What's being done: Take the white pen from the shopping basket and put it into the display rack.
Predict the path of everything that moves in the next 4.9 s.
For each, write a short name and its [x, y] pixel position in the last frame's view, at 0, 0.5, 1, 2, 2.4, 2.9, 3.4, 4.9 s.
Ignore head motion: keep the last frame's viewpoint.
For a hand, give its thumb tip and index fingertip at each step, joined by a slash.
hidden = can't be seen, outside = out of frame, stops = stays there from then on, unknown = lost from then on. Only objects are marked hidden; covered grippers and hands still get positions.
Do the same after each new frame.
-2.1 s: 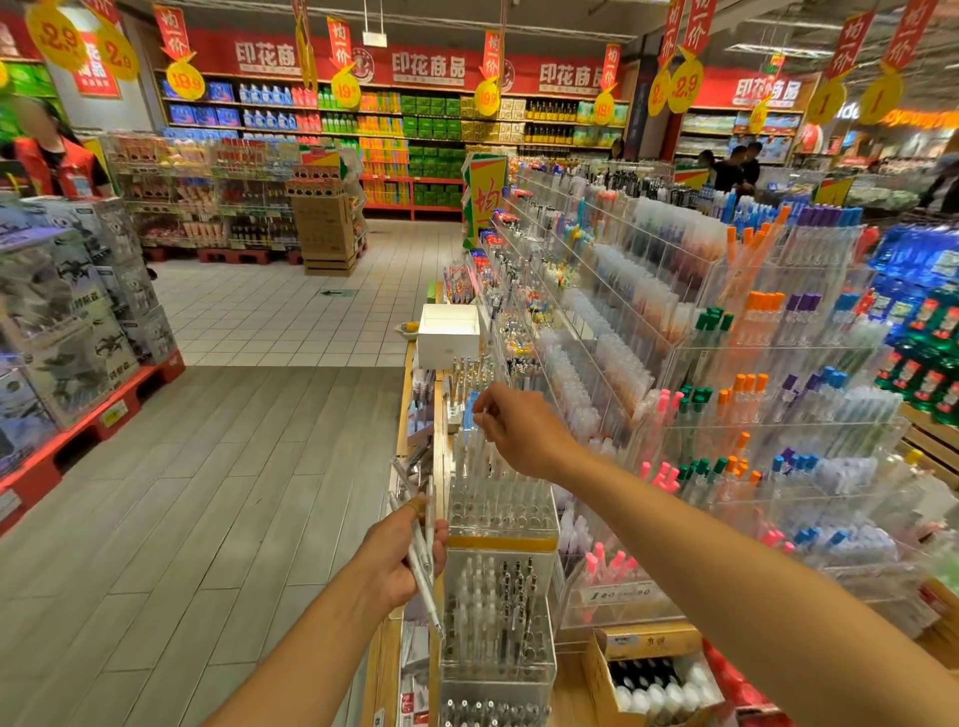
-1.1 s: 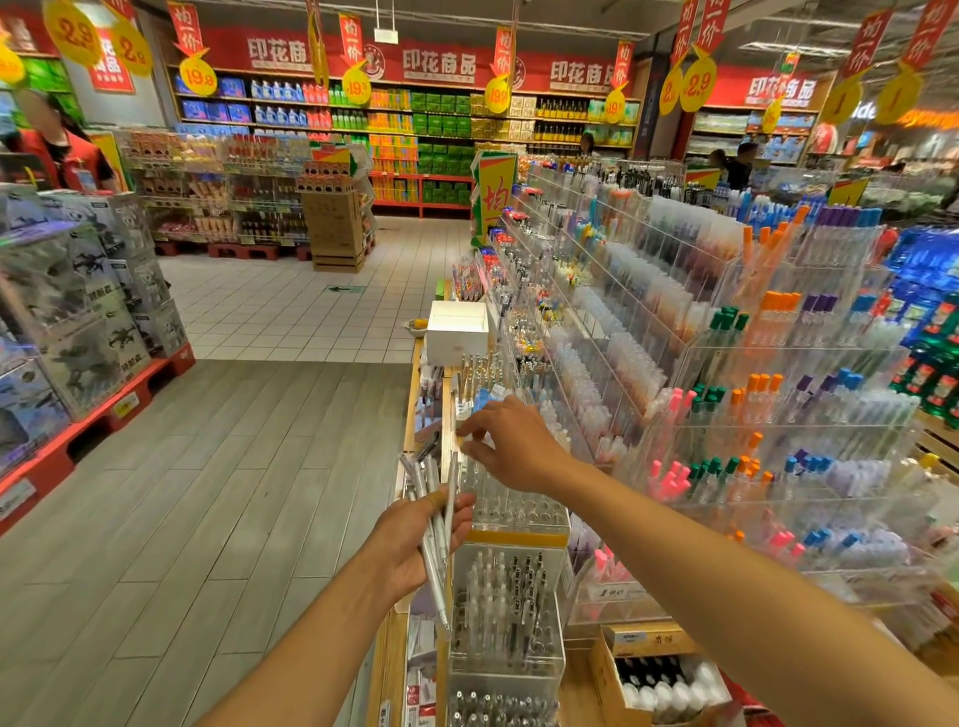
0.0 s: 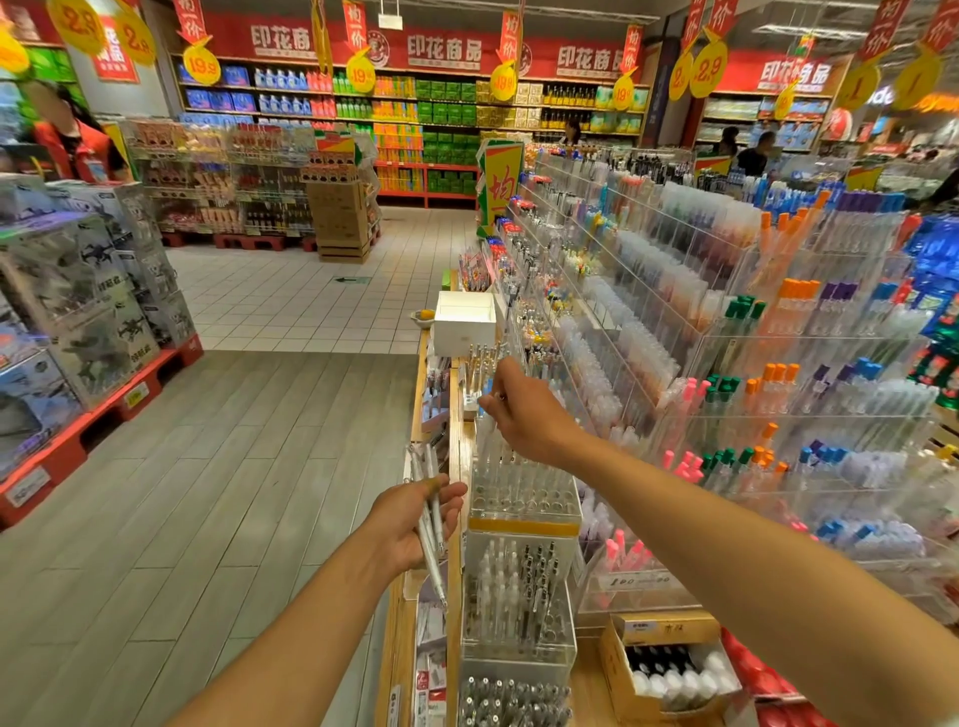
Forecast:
bunch of white pens: [430, 522] [431, 523] [444, 532] [492, 549] [502, 550] [518, 553] [479, 537] [522, 438]
white pen: [505, 348] [480, 427] hidden hidden hidden hidden hidden hidden
white pen: hidden hidden [471, 477] [584, 454] hidden hidden hidden hidden
white pen: hidden hidden hidden hidden [512, 496] [538, 506] [587, 437] hidden
left hand: [448, 481]/[463, 484] [448, 483]/[463, 493] [476, 467]/[490, 474] [519, 486]/[522, 490] [525, 478]/[535, 481] [552, 473]/[566, 481] [482, 462]/[497, 484] [530, 431]/[539, 415]
right hand: [483, 394]/[499, 394] [472, 430]/[486, 425] [487, 428]/[480, 415] [591, 428]/[592, 431] [572, 444]/[573, 436] [551, 449]/[548, 456] [599, 396]/[596, 404] [566, 442]/[560, 438]

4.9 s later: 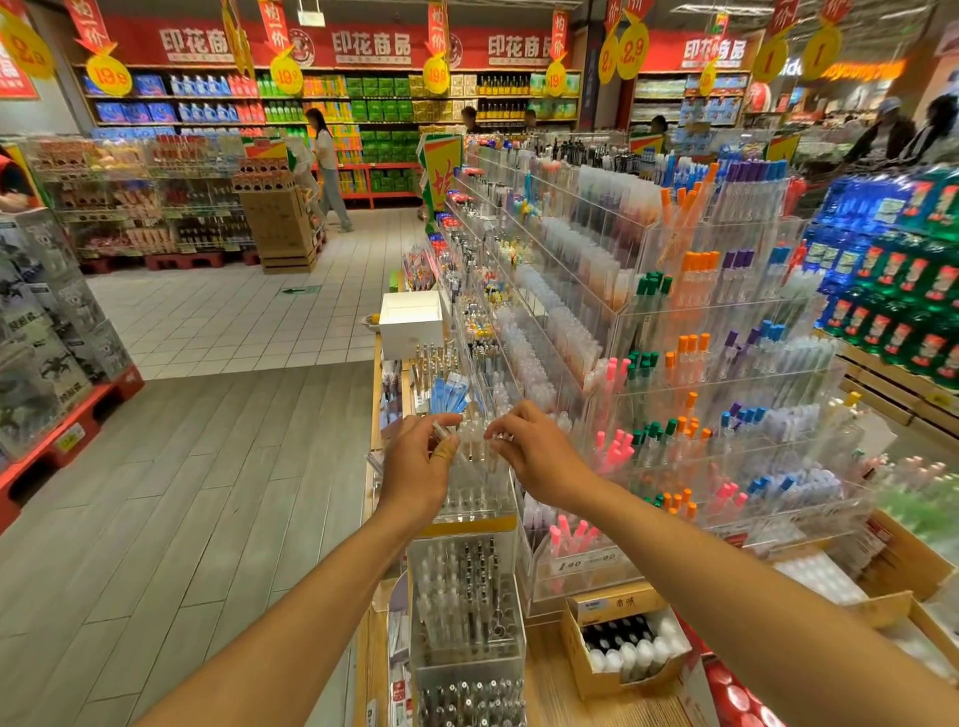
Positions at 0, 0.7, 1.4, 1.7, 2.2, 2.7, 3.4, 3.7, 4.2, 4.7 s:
left hand: [452, 431]/[460, 413] [474, 456]/[471, 444] [459, 477]/[467, 486] [490, 514]/[506, 525] [755, 680]/[783, 717] outside outside outside outside outside
right hand: [492, 438]/[487, 434] [492, 439]/[488, 432] [516, 457]/[516, 462] [620, 502]/[589, 520] outside outside outside outside outside outside

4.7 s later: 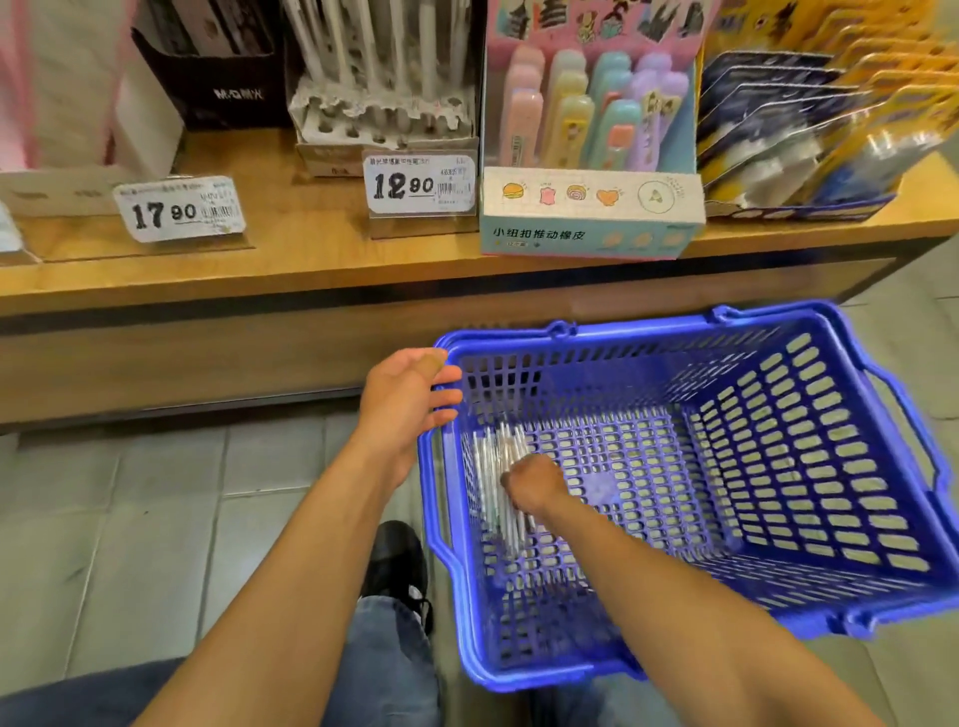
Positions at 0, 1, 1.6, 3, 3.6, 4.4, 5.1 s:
bunch of white pens: hidden [428, 428] [431, 429] [459, 442] stops
white pen: hidden hidden hidden [547, 479] [491, 427] hidden hidden
white pen: hidden hidden hidden [536, 493] [536, 493] [539, 486] [521, 448]
left hand: [435, 354]/[447, 356] [434, 363]/[444, 375] [436, 367]/[447, 371] [474, 388]/[482, 386] [510, 381]/[498, 393] [480, 407]/[485, 396] [496, 391]/[492, 396]
right hand: [508, 479]/[516, 490] [540, 469]/[545, 479] [538, 470]/[545, 482] [542, 478]/[554, 486] [480, 438]/[491, 422] [537, 476]/[561, 446] [512, 443]/[507, 423]

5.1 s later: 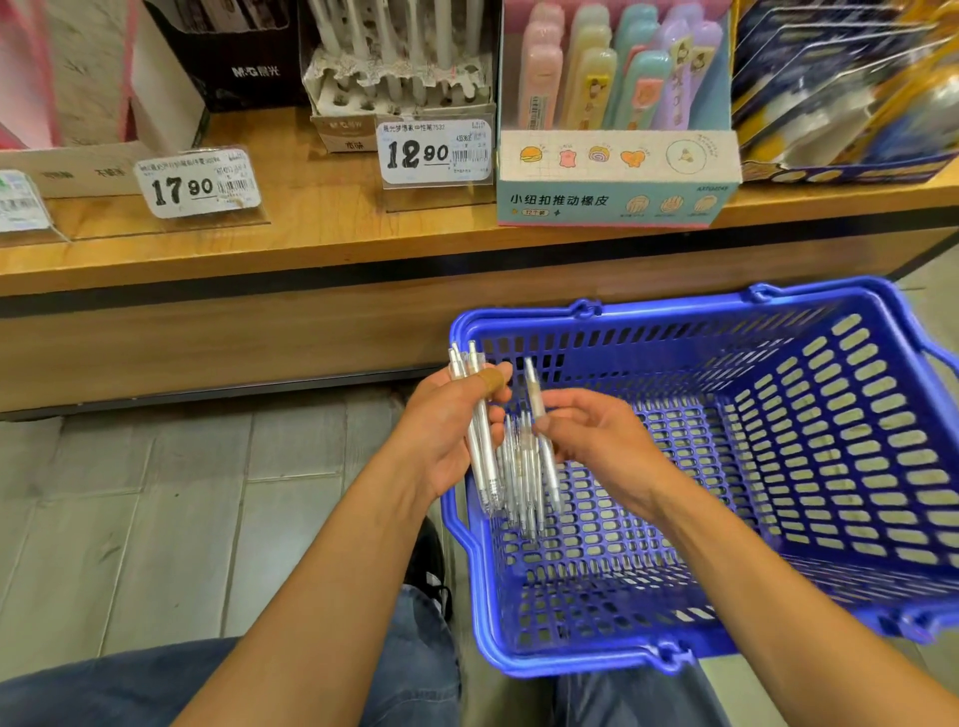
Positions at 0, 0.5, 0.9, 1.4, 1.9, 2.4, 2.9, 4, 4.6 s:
left hand: [515, 371]/[511, 376] [499, 369]/[500, 372] [487, 376]/[492, 365] [489, 372]/[492, 367] [515, 354]/[506, 370] [495, 362]/[494, 366] [498, 360]/[499, 366] [492, 369]/[492, 365] [493, 370]/[496, 370]
right hand: [531, 426]/[526, 406] [521, 394]/[524, 399] [533, 465]/[543, 457] [528, 463]/[539, 476] [510, 434]/[524, 420] [563, 429]/[564, 439] [562, 465]/[572, 475] [554, 402]/[554, 409] [548, 444]/[565, 454]

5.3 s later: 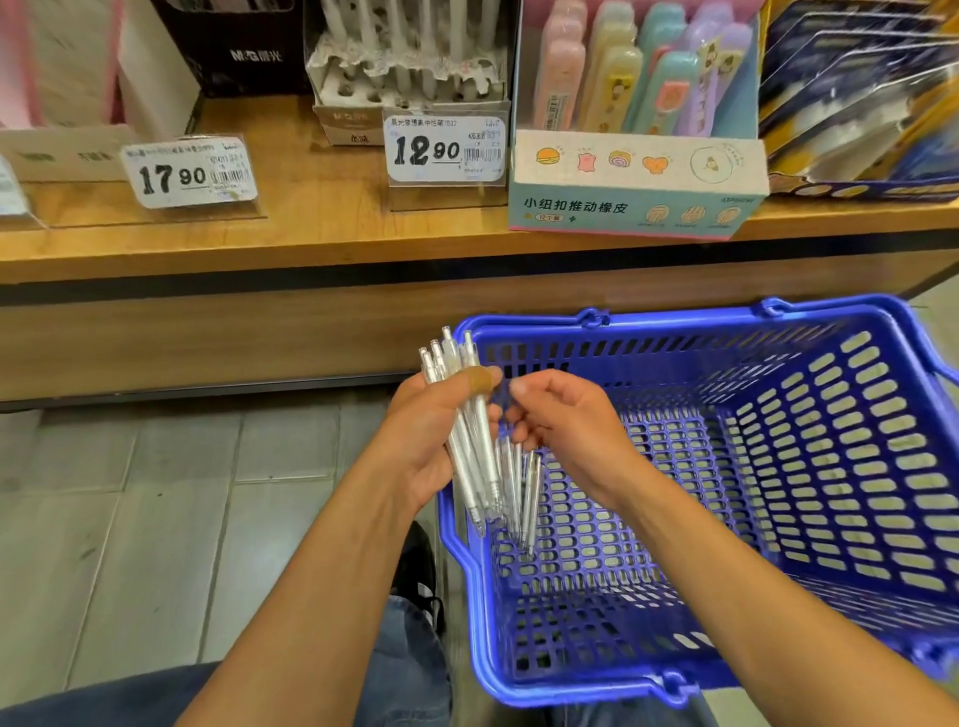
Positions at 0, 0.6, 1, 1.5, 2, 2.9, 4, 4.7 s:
left hand: [501, 380]/[498, 383] [490, 365]/[490, 373] [485, 367]/[491, 372] [485, 371]/[490, 376] [491, 363]/[493, 370] [470, 368]/[482, 372] [478, 367]/[484, 373] [493, 349]/[500, 367]
right hand: [505, 392]/[504, 397] [528, 473]/[535, 442] [525, 475]/[525, 477] [513, 479]/[518, 482] [519, 414]/[527, 413] [563, 486]/[574, 483] [534, 475]/[536, 482] [468, 380]/[474, 369]

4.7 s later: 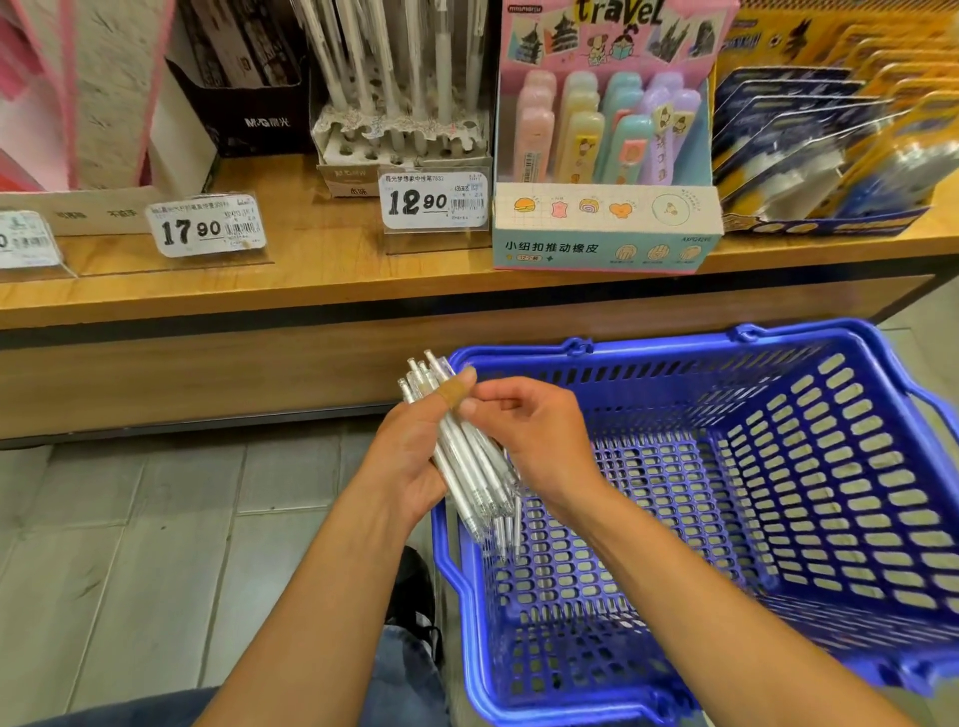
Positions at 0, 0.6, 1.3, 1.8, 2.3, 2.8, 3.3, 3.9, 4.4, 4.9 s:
bunch of white pens: [462, 445] [441, 446] [444, 445] [438, 442] [436, 442] [433, 443] [431, 439] [433, 434] [421, 436] [426, 439]
white pen: hidden [518, 503] [525, 446] [434, 449] hidden hidden hidden hidden hidden hidden
white pen: hidden hidden hidden hidden hidden [531, 476] [445, 438] hidden hidden hidden
left hand: [482, 378]/[492, 395] [459, 402]/[459, 399] [459, 376]/[464, 393] [460, 398]/[482, 397] [458, 403]/[458, 400] [457, 398]/[459, 399] [435, 366]/[472, 393] [462, 393]/[465, 389] [443, 395]/[440, 391] [452, 399]/[443, 390]
right hand: [459, 407]/[465, 396] [522, 494]/[530, 487] [515, 429]/[519, 411] [432, 398]/[454, 390] [511, 498]/[521, 491] [525, 474]/[534, 486] [431, 431]/[446, 404] [424, 416]/[439, 396] [508, 508]/[512, 514] [493, 512]/[500, 507]

